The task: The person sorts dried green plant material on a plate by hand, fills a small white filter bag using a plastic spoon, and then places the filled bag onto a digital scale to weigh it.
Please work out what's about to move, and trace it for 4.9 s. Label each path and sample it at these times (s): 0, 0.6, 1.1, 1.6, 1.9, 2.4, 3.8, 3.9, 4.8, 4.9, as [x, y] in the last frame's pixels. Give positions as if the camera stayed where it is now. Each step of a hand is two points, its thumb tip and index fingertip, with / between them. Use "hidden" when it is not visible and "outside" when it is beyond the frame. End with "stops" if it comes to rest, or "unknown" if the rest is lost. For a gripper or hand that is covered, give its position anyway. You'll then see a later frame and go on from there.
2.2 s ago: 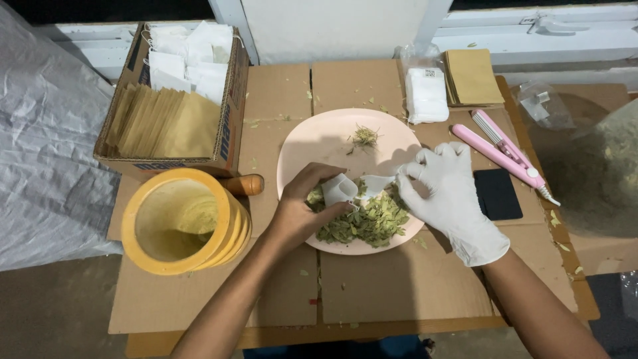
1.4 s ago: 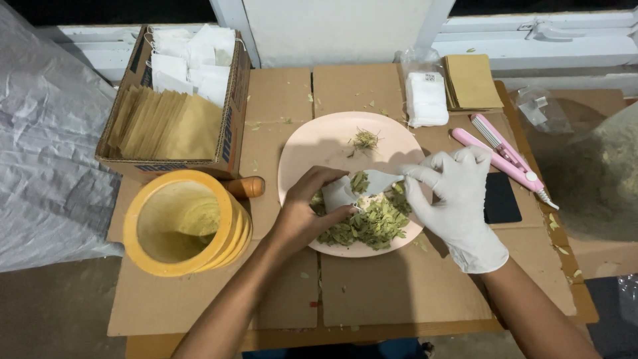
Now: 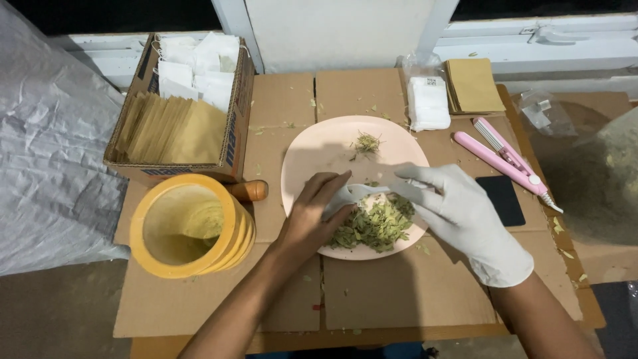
small white filter bag: [338, 200] [334, 200] [346, 204] [351, 206] [351, 204] [361, 206] [361, 196] [361, 196] [356, 207] [354, 207]
white plastic spoon: [384, 189] [390, 187] [385, 198] [394, 202] [394, 201] [396, 208] [410, 170] [410, 170] [404, 190] [404, 192]
left hand: [352, 206]/[349, 173] [353, 203]/[349, 172] [359, 212]/[349, 169] [360, 221]/[355, 177] [365, 223]/[357, 176] [368, 222]/[369, 184] [367, 211]/[355, 170] [368, 212]/[356, 171] [373, 225]/[363, 181] [370, 222]/[364, 182]
right hand: [406, 196]/[395, 176] [411, 194]/[410, 142] [392, 202]/[392, 195] [399, 200]/[407, 194] [401, 200]/[406, 195] [402, 218]/[396, 205] [427, 155]/[426, 146] [429, 154]/[427, 145] [419, 176]/[420, 179] [416, 180]/[420, 185]

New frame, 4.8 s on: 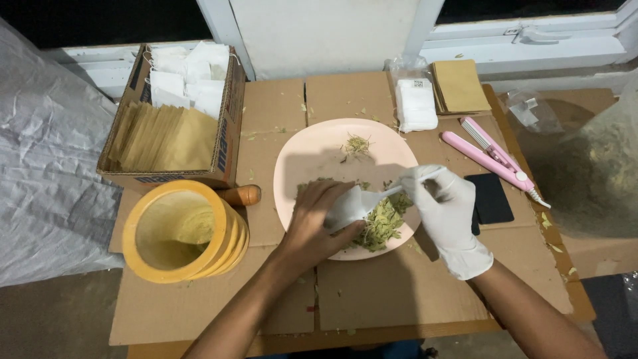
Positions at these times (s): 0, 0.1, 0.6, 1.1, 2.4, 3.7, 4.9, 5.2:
small white filter bag: [346, 208] [343, 208] [340, 204] [339, 202] [333, 196] [341, 203] [346, 207] [349, 207]
white plastic spoon: [392, 190] [391, 192] [423, 165] [415, 169] [399, 195] [413, 175] [392, 180] [385, 185]
left hand: [362, 226]/[352, 183] [360, 223]/[352, 184] [355, 219]/[347, 186] [344, 216]/[340, 184] [343, 210]/[335, 182] [354, 219]/[342, 189] [358, 222]/[348, 191] [360, 223]/[351, 193]
right hand: [405, 176]/[406, 179] [403, 180]/[406, 184] [442, 147]/[436, 141] [427, 148]/[418, 144] [402, 179]/[401, 177] [421, 155]/[414, 158] [394, 166]/[393, 168] [388, 171]/[386, 175]

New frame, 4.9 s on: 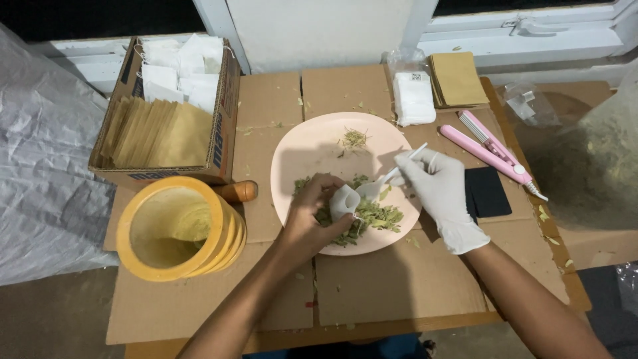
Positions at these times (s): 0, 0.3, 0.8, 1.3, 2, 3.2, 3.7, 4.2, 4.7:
white plastic spoon: [390, 175] [383, 180] [383, 181] [388, 176] [405, 171] [401, 191] [393, 198] [401, 199] [418, 184]
left hand: [356, 218]/[345, 186] [358, 218]/[348, 188] [359, 220]/[344, 188] [347, 213]/[336, 180] [353, 214]/[342, 178] [357, 220]/[349, 182] [360, 226]/[357, 184] [358, 226]/[359, 186] [356, 220]/[351, 180]
right hand: [392, 160]/[390, 162] [386, 166]/[384, 170] [389, 164]/[386, 169] [391, 156]/[390, 165] [415, 154]/[414, 154] [405, 177]/[413, 180] [396, 188]/[404, 195] [412, 185]/[418, 186] [433, 166]/[429, 163]

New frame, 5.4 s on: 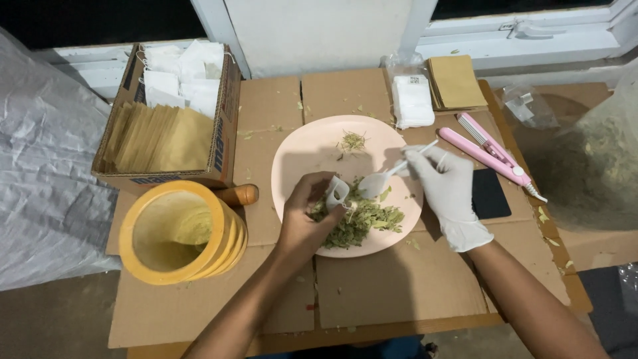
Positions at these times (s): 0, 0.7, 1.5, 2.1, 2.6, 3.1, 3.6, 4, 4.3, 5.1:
white plastic spoon: [395, 170] [377, 186] [380, 183] [389, 178] [394, 183] [387, 184] [405, 174] [403, 169] [406, 170] [409, 166]
right hand: [406, 153]/[404, 150] [385, 169]/[383, 171] [390, 158]/[390, 173] [404, 160]/[399, 165] [414, 162]/[406, 168] [400, 164]/[394, 175] [429, 151]/[417, 155] [423, 151]/[414, 153] [430, 147]/[420, 152] [434, 150]/[424, 151]

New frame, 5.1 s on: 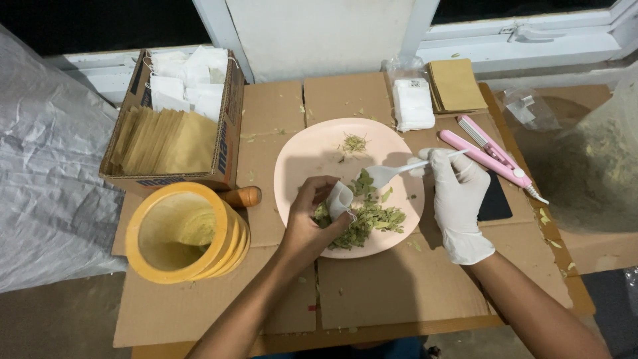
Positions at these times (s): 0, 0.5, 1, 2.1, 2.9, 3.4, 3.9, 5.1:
small white filter bag: [339, 200] [339, 203] [340, 207] [346, 213] [359, 220] [350, 221] [343, 214] [332, 192]
white plastic spoon: [408, 168] [404, 175] [402, 187] [402, 208] [394, 215] [408, 207] [429, 176] [381, 180]
left hand: [351, 216]/[336, 183] [354, 220]/[341, 182] [356, 219]/[344, 183] [359, 226]/[354, 188] [366, 236]/[366, 195] [362, 234]/[360, 194] [358, 227]/[349, 187] [338, 206]/[324, 171]
right hand: [432, 152]/[423, 153] [423, 156]/[415, 160] [419, 172]/[419, 180] [426, 207]/[420, 204] [397, 210]/[398, 206] [430, 199]/[427, 192] [450, 166]/[435, 157] [390, 168]/[387, 171]

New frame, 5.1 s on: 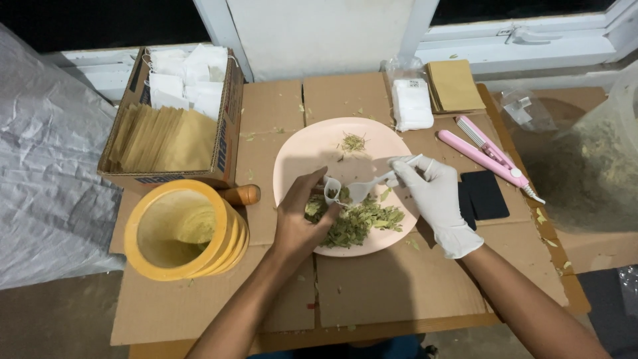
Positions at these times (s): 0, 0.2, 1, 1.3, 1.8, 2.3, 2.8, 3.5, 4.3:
white plastic spoon: [381, 178] [381, 178] [382, 178] [382, 178] [382, 179] [389, 174] [384, 184] [379, 185] [396, 172]
left hand: [338, 204]/[324, 170] [339, 205]/[327, 171] [343, 208]/[329, 174] [347, 209]/[334, 175] [347, 207]/[330, 176] [332, 197]/[318, 168] [348, 212]/[335, 180] [350, 210]/[338, 182] [340, 205]/[324, 172]
right hand: [390, 167]/[387, 170] [390, 164]/[385, 167] [397, 161]/[391, 162] [398, 161]/[391, 161] [399, 161]/[392, 165] [407, 158]/[399, 162] [397, 165]/[389, 172] [390, 165]/[384, 174] [419, 149]/[407, 152]

